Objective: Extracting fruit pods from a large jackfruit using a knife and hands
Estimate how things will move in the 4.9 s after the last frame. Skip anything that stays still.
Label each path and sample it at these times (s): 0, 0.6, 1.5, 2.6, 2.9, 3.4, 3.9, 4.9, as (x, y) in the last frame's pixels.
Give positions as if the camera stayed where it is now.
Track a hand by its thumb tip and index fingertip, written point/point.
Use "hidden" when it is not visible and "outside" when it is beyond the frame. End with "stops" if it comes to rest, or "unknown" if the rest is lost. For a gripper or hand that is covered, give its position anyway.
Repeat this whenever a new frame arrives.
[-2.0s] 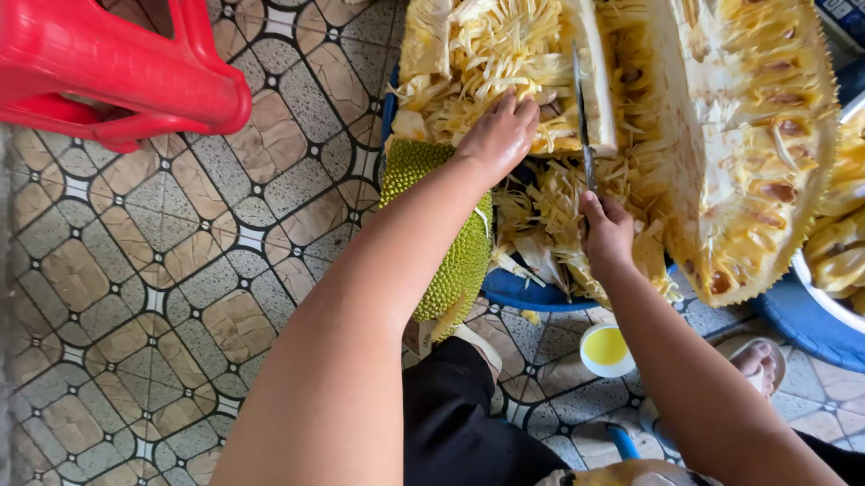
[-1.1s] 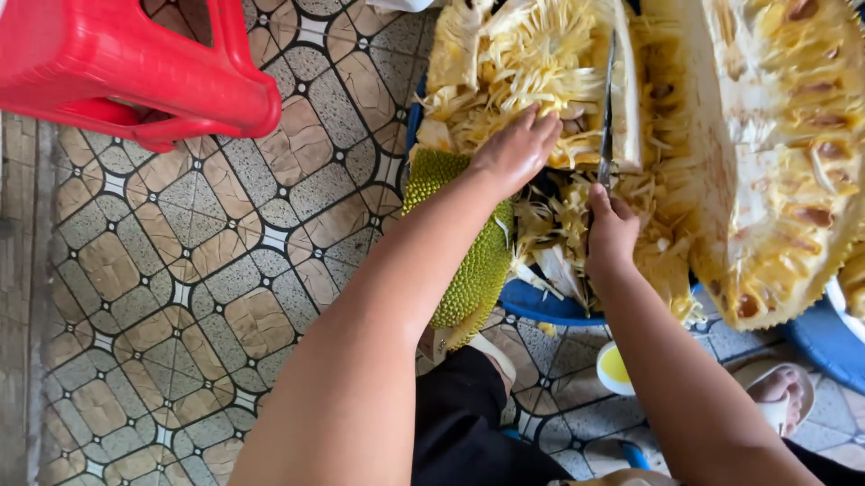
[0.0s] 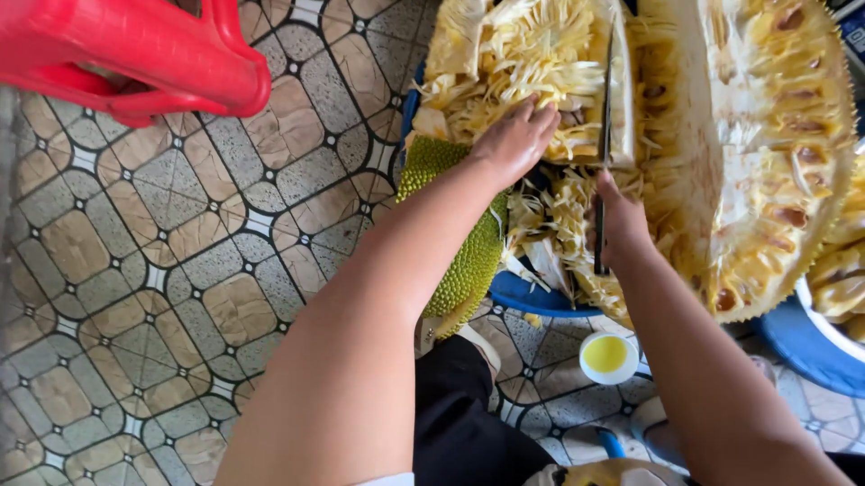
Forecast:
large black-handled knife: (604, 143) (609, 133) (645, 137) (570, 242) (584, 238) (625, 260) (614, 194) (628, 150)
fibrous jackfruit section: (543, 73) (543, 73) (543, 73) (543, 73) (543, 73) (543, 73) (576, 62) (571, 71)
pale jackfruit core strip: (620, 84) (620, 84) (620, 84) (615, 69) (605, 75) (601, 81) (634, 78) (627, 45)
left hand: (527, 137)/(556, 110) (519, 141)/(558, 112) (554, 161)/(572, 107) (608, 175)/(648, 129) (607, 146)/(629, 141) (613, 155)/(614, 142) (645, 138)/(640, 141) (608, 100)/(634, 73)
right hand: (602, 168)/(597, 198) (612, 155)/(603, 193) (655, 144)/(650, 180) (590, 281)/(596, 296) (593, 314)/(597, 311) (608, 304)/(606, 307) (612, 222)/(594, 233) (632, 172)/(607, 193)

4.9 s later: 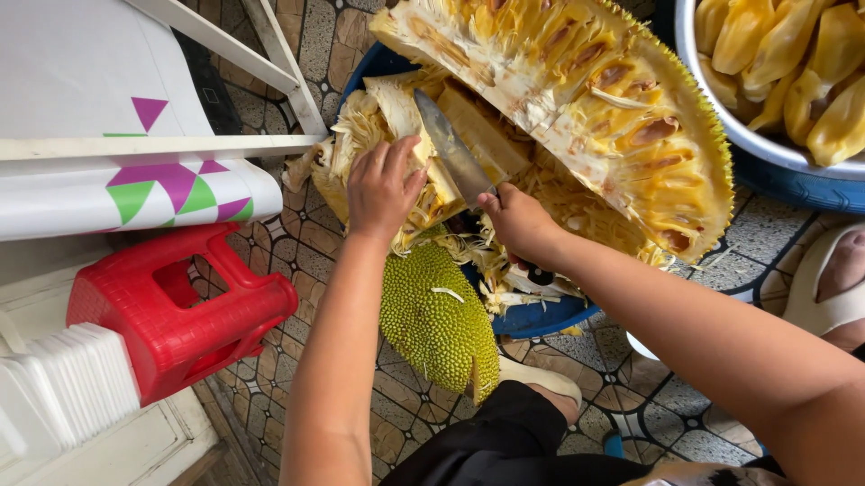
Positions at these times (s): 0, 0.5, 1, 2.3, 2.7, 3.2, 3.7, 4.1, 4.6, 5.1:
large black-handled knife: (472, 178) (453, 161) (440, 136) (410, 125) (404, 125) (445, 149) (552, 191) (571, 187) (626, 53) (635, 67)
fibrous jackfruit section: (399, 155) (391, 154) (390, 157) (403, 186) (403, 186) (403, 186) (403, 186) (403, 186) (403, 186) (403, 165)
pale jackfruit core strip: (406, 119) (398, 117) (397, 116) (326, 159) (278, 180) (370, 217) stops
left hand: (423, 165)/(416, 140) (415, 154)/(403, 129) (414, 152)/(401, 128) (286, 176)/(286, 167) (211, 220)/(216, 210) (387, 271)/(376, 256) (349, 266)/(346, 263) (446, 271)/(447, 259) (480, 241)/(477, 230) (431, 205)/(447, 214)
right hand: (484, 195)/(491, 215) (459, 182)/(476, 197) (437, 166)/(463, 166) (415, 140)/(435, 136) (410, 139)/(429, 129) (453, 167)/(463, 168) (575, 237)/(586, 237) (601, 229)/(617, 219) (666, 121)/(645, 77) (510, 213)/(503, 200)

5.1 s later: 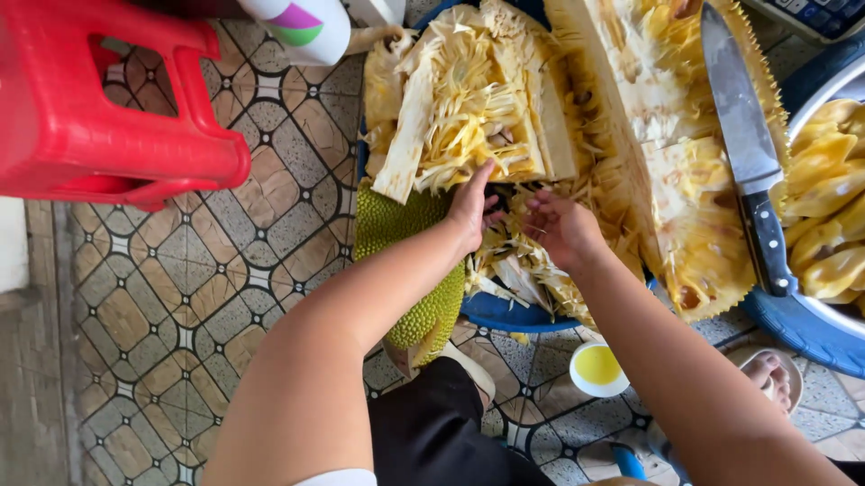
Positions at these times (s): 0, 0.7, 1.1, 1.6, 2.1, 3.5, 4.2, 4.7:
fibrous jackfruit section: (487, 101) (493, 87) (482, 89) (480, 92) (477, 121) (520, 139) (490, 136) (497, 155)
left hand: (492, 156)/(479, 177) (448, 138)/(487, 150) (458, 150)/(490, 164) (447, 165)/(477, 196) (449, 196)/(491, 213) (514, 169)/(519, 143) (473, 158)/(469, 123) (531, 80)/(521, 86)
right hand: (540, 208)/(537, 194) (542, 103)/(489, 133) (475, 114)/(487, 115) (448, 147)/(481, 116) (464, 211)/(509, 162) (535, 151)/(573, 106) (514, 147)/(512, 105) (539, 133)/(549, 109)

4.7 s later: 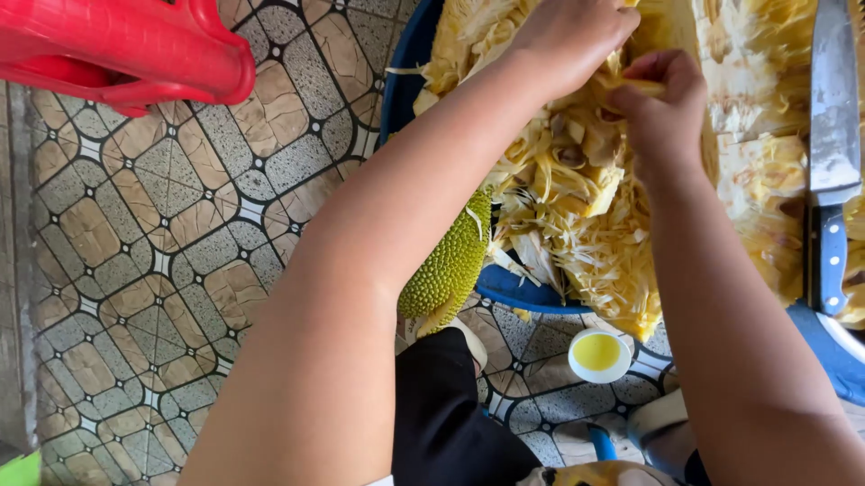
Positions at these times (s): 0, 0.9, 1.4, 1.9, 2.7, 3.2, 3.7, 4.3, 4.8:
fibrous jackfruit section: (561, 115) (553, 109) (559, 86) (565, 63) (564, 63) (572, 65) (574, 65) (568, 69) (594, 69)
yellow jackfruit pod: (635, 92) (632, 109) outside hidden hidden hidden hidden hidden hidden
yellow jackfruit pod: hidden hidden hidden (566, 12) (556, 28) (564, 31) (556, 13) (466, 38) (695, 61)
left hand: (618, 32)/(604, 37) (583, 52)/(596, 40) (563, 39)/(577, 17) (565, 41)/(578, 4) (564, 56)/outside (579, 54)/(566, 10) (569, 35)/(559, 14) (492, 7)/outside outside
right hand: (615, 97)/(636, 71) (612, 96)/(616, 87) outside (793, 18)/outside (597, 11)/(611, 28) (595, 17)/(616, 37) (601, 20)/(622, 42) (630, 44)/(632, 60) (705, 0)/outside

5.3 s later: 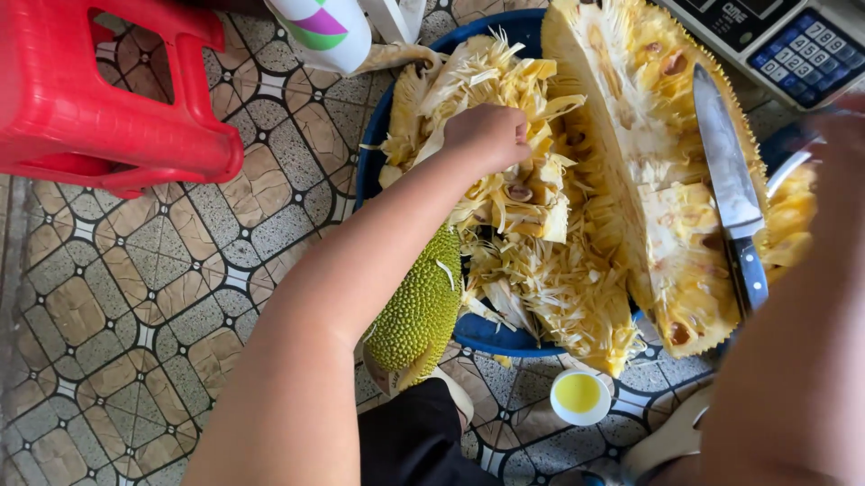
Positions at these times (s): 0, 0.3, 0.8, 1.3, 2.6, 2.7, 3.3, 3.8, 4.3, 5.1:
fibrous jackfruit section: (507, 135) (505, 134) (500, 133) (501, 129) (489, 126) (496, 125) (502, 125) (497, 124) (498, 129) (494, 135)
yellow jackfruit pod: hidden hidden hidden hidden hidden hidden (482, 172) (478, 164) (474, 155) (456, 170)
left hand: (522, 152)/(515, 147) (511, 158)/(506, 157) (514, 173)/(517, 152) (518, 182)/(523, 147) (492, 173)/(494, 124) (493, 181)/(493, 127) (482, 158)/(494, 152) (473, 171)/(487, 160) (474, 173)/(480, 178) (437, 192)/(446, 181)
right hand: (763, 104)/(778, 78) (518, 180)/(520, 154) (529, 179)/(527, 157) (522, 188)/(528, 160) (473, 165)/(494, 142) (467, 169)/(498, 149) (525, 137)/(520, 140) (523, 138)/(512, 148) (528, 142)/(521, 146) (543, 152)/(537, 157)

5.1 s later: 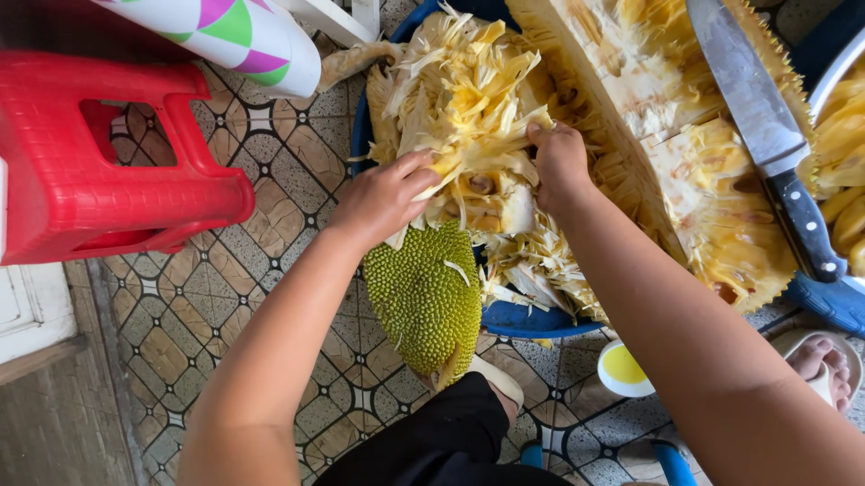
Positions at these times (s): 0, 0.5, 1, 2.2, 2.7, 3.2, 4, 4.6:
fibrous jackfruit section: (473, 119) (453, 130) stops
yellow jackfruit pod: (439, 167) (425, 214) (429, 232) (432, 221) (408, 219) hidden hidden hidden
small jackfruit chunk with white core: hidden hidden hidden hidden hidden hidden (535, 190) (439, 177)
left hand: (425, 195)/(431, 182) (417, 218)/(430, 206) (447, 235)/(442, 233) (440, 226)/(438, 218) (387, 186)/(428, 169) (452, 160)/(457, 140) (527, 209)/(522, 164) (430, 192)/(433, 149)
right hand: (533, 121)/(530, 126) (447, 185)/(436, 165) (485, 145)/(482, 159) (458, 206)/(461, 201) (440, 201)/(438, 165) (774, 16)/(773, 10) (540, 185)/(528, 161) (473, 215)/(459, 170)

